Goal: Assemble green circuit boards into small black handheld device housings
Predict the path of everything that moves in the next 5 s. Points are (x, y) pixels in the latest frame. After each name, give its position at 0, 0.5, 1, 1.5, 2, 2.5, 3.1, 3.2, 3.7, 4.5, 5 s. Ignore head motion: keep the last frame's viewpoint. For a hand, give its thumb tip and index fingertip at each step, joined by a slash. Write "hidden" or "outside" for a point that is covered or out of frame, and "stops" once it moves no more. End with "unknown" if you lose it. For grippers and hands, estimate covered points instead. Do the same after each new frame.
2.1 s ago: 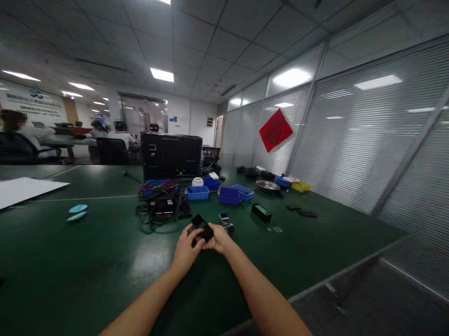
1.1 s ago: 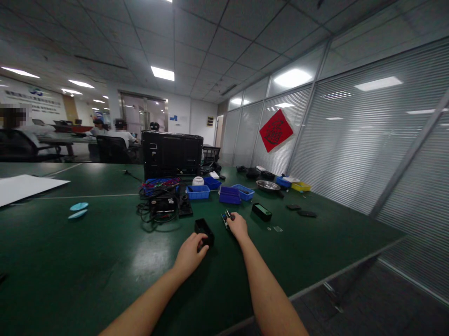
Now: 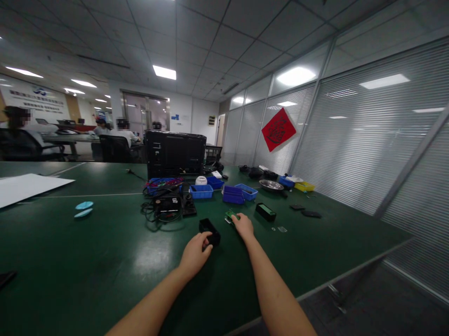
black handheld device housing: (209, 231) (211, 231) (214, 232) (217, 240) (210, 235) (210, 236) (209, 233) (210, 232) (228, 220) stops
green circuit board with display: (232, 217) (232, 217) (227, 219) (216, 223) (211, 224) (212, 228) (209, 229) (210, 227) (229, 217) hidden hidden
left hand: (209, 247)/(213, 235) (208, 245)/(207, 228) (209, 235)/(201, 219) (212, 248)/(210, 227) (204, 242)/(201, 227) (205, 242)/(201, 227) (200, 238)/(197, 222) (196, 235)/(195, 222) (199, 236)/(198, 224) stops
right hand: (233, 216)/(236, 216) (231, 221)/(236, 215) (228, 223)/(231, 218) (220, 227)/(220, 219) (218, 228)/(214, 218) (218, 230)/(214, 221) (217, 226)/(216, 222) (214, 232)/(213, 223) (228, 223)/(234, 218) (223, 225)/(228, 215) (229, 223)/(230, 217)

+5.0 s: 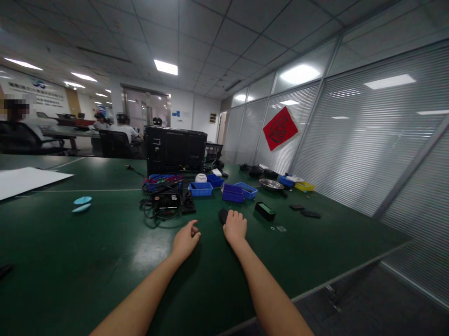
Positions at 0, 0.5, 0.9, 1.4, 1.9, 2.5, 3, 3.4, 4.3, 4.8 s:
black handheld device housing: (224, 217) (221, 222) (196, 224) (187, 226) (135, 232) (64, 240) (71, 234) (118, 234) (192, 226) (205, 226)
left hand: (198, 234)/(198, 222) (197, 233)/(197, 222) (202, 229)/(193, 217) (188, 235)/(184, 218) (137, 240)/(128, 225) (39, 235)/(41, 238) (79, 233)/(58, 232) (119, 238)/(108, 230) (198, 233)/(186, 220) (202, 231)/(200, 223)
right hand: (228, 221)/(229, 215) (226, 214)/(225, 214) (202, 229)/(200, 225) (212, 224)/(210, 222) (213, 224)/(210, 222) (234, 205)/(231, 210) (233, 208)/(232, 211) (231, 209)/(230, 212) (215, 216)/(214, 221) (212, 217)/(211, 214)

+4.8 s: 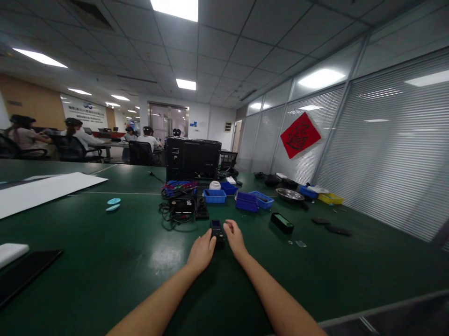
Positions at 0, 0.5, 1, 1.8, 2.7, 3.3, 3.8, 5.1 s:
black handheld device housing: (217, 233) (225, 228) (239, 223) (250, 216) (224, 249) (223, 248) (223, 244) (222, 244)
green circuit board with display: hidden hidden (235, 229) (239, 228) (239, 227) (248, 223) (243, 225) (241, 225)
left hand: (214, 237)/(213, 230) (213, 247)/(218, 237) (214, 248)/(218, 240) (214, 244)/(214, 231) (218, 255)/(221, 237) (217, 254)/(218, 232) (214, 251)/(213, 229) (214, 251)/(211, 228)
right hand: (225, 225)/(224, 221) (225, 232)/(227, 222) (244, 223)/(244, 224) (255, 217)/(247, 218) (237, 231)/(240, 222) (248, 224)/(253, 221) (247, 231)/(245, 220) (241, 231)/(245, 221)

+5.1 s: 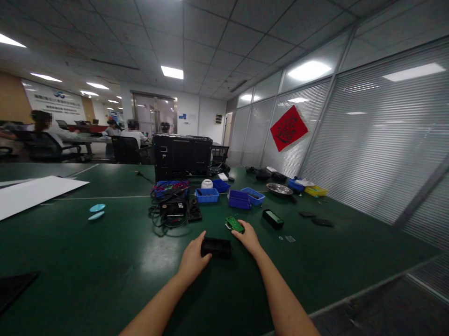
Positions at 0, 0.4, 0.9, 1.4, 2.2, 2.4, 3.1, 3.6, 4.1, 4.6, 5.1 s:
black handheld device housing: (216, 247) (217, 250) (217, 250) (216, 250) (218, 248) (216, 247) (233, 228) (229, 229) (221, 230) (216, 236) (194, 237)
green circuit board with display: (234, 225) (235, 225) (222, 231) (218, 242) (218, 244) (217, 244) (233, 226) hidden hidden hidden hidden
left hand: (208, 256)/(205, 232) (208, 258)/(207, 237) (208, 259)/(208, 239) (208, 257)/(206, 238) (207, 257)/(207, 238) (205, 254)/(205, 235) (204, 250)/(203, 235) (204, 251)/(204, 236) (204, 250)/(204, 235) (208, 248)/(204, 233) (195, 246)/(188, 229)
right hand: (234, 232)/(238, 221) (236, 230)/(241, 224) (230, 237)/(226, 228) (225, 248)/(220, 238) (224, 248)/(219, 236) (222, 251)/(218, 242) (234, 233)/(238, 227) (232, 236)/(235, 223) (210, 246)/(213, 232) (223, 233)/(219, 227) (218, 238)/(213, 235)

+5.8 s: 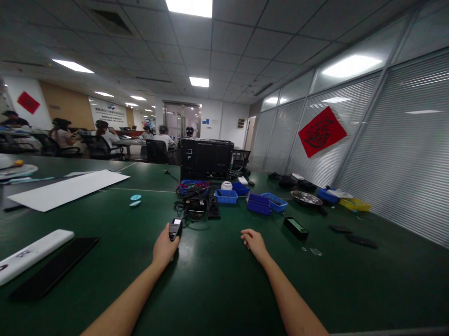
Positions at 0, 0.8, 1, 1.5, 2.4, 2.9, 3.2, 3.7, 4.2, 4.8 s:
black handheld device housing: (175, 230) (136, 222) (136, 222) (138, 222) (137, 221) (138, 222) (149, 226) (170, 227) (194, 228) (217, 231)
left hand: (177, 236)/(169, 224) (136, 222)/(121, 222) (138, 224)/(125, 221) (137, 228)/(129, 219) (140, 221)/(132, 219) (141, 222)/(132, 220) (153, 226)/(145, 226) (172, 230)/(165, 229) (196, 232)/(191, 223) (221, 234)/(213, 224)
right hand: (245, 235)/(241, 234) (246, 235)/(241, 234) (250, 237)/(247, 240) (247, 238)/(244, 241) (246, 239)/(243, 243) (246, 239)/(242, 242) (245, 239)/(243, 243) (245, 239)/(242, 243) stops

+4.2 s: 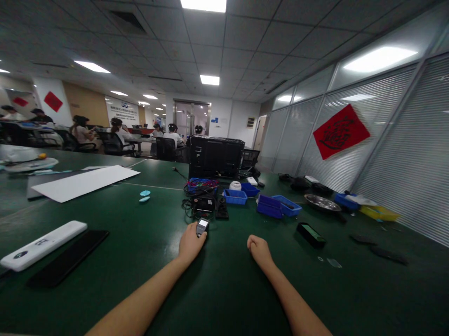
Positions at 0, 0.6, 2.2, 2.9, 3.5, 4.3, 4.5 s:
black handheld device housing: (202, 228) (226, 233) (262, 231) (242, 237) (244, 248) (244, 254) (244, 255)
left hand: (204, 232)/(199, 223) (230, 236)/(221, 225) (237, 247)/(240, 243) (236, 248)/(231, 226) (235, 256)/(239, 238) (235, 260)/(242, 243) (235, 261)/(242, 243)
right hand: (254, 244)/(249, 248) (253, 245)/(249, 249) (261, 234)/(268, 226) (249, 232)/(244, 237) (254, 233)/(252, 246) (264, 237)/(265, 234) (269, 234)/(270, 236)

